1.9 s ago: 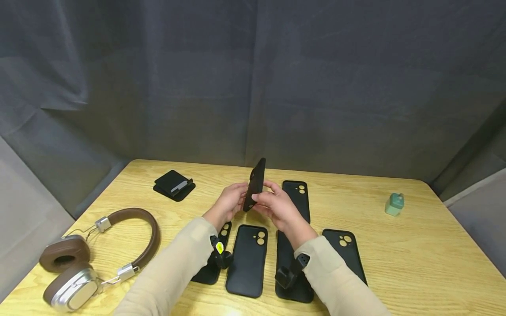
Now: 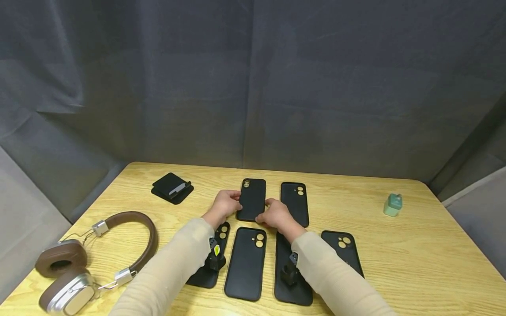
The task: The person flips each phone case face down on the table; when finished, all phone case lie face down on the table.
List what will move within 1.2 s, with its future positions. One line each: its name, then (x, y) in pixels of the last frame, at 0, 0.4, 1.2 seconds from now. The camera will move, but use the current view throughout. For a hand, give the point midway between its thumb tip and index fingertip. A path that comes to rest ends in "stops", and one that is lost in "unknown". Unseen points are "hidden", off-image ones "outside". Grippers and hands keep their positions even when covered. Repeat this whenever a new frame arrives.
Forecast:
left hand: (249, 198) (250, 196) (272, 189)
right hand: (268, 208) (268, 207) (293, 193)

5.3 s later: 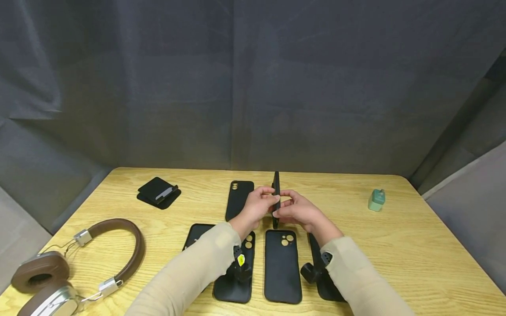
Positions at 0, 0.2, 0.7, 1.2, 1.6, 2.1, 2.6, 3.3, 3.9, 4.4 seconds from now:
black phone case: (277, 199) (277, 199) (280, 191) (280, 189) (280, 193) (279, 200) stops
left hand: (284, 192) (284, 192) (278, 195) (276, 195) (276, 197) (275, 202) (276, 204) (276, 203) (238, 213) (197, 228)
right hand: (282, 201) (284, 201) (288, 194) (296, 197) (299, 205) (298, 211) (296, 213) (296, 210) (268, 218) (228, 245)

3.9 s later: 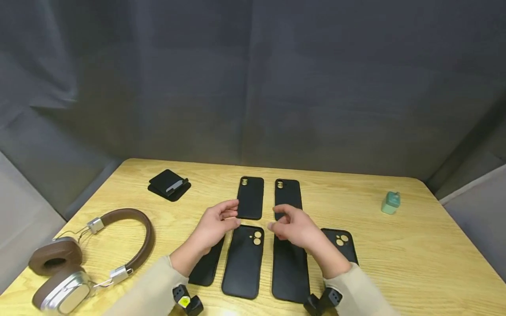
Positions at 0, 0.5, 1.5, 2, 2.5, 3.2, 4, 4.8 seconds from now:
black phone case: (208, 262) (208, 262) (199, 251) (194, 249) (198, 249) (206, 248) (204, 236) (197, 243)
left hand: (247, 209) (206, 222) (202, 229) (201, 223) (211, 221) (221, 223) (211, 221) (201, 224)
right hand: (277, 215) (237, 241) (224, 249) (217, 251) (213, 249) (208, 263) (211, 254) (215, 253)

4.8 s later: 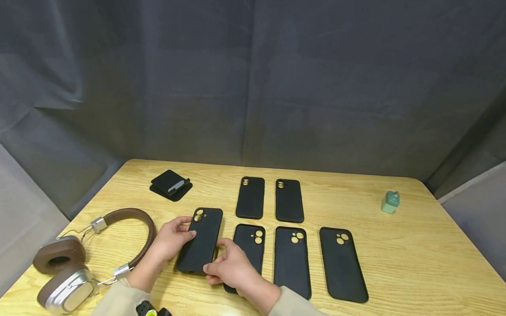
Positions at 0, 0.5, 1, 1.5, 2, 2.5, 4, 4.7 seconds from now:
black phone case: (247, 251) (247, 251) (247, 251) (247, 251) (247, 251) (247, 251) (232, 251) (235, 252)
left hand: (203, 224) (204, 229) (204, 229) (225, 227) (242, 236) (244, 236) (242, 224) (248, 225)
right hand: (218, 252) (217, 251) (217, 252) (242, 245) (266, 257) (266, 262) (248, 260) (243, 258)

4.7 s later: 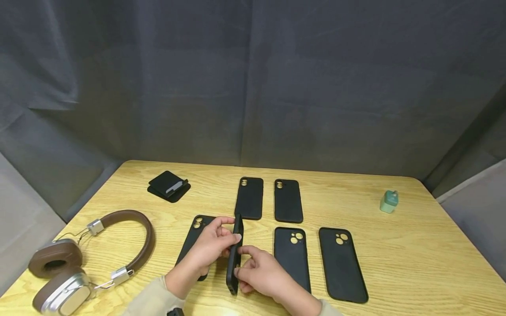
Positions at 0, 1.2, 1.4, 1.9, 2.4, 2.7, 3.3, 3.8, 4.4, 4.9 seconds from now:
black phone case: (235, 254) (239, 243) (239, 244) (237, 250) stops
left hand: (247, 226) (241, 233) (237, 232) (232, 237) (237, 247) (239, 252) (242, 250) (267, 242) (279, 246) (282, 242)
right hand: (243, 259) (249, 254) (252, 255) (256, 267) (258, 265) (258, 265) (259, 263) (286, 258) (312, 272) (313, 275)

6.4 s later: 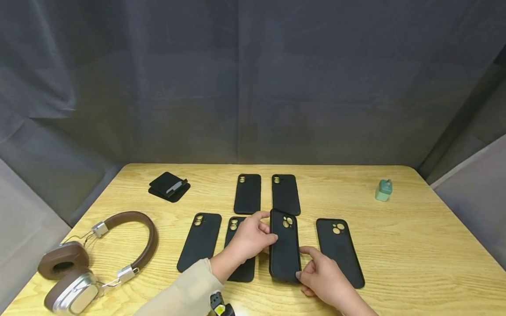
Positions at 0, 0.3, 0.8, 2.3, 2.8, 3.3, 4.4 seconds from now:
black phone case: (285, 247) (280, 243) (277, 245) (286, 241) (287, 236) (289, 235) (291, 249)
left hand: (281, 223) (281, 219) (282, 221) (284, 221) (284, 229) (280, 228) (285, 241)
right hand: (303, 259) (295, 258) (289, 260) (291, 249) (297, 244) (308, 250) (310, 262)

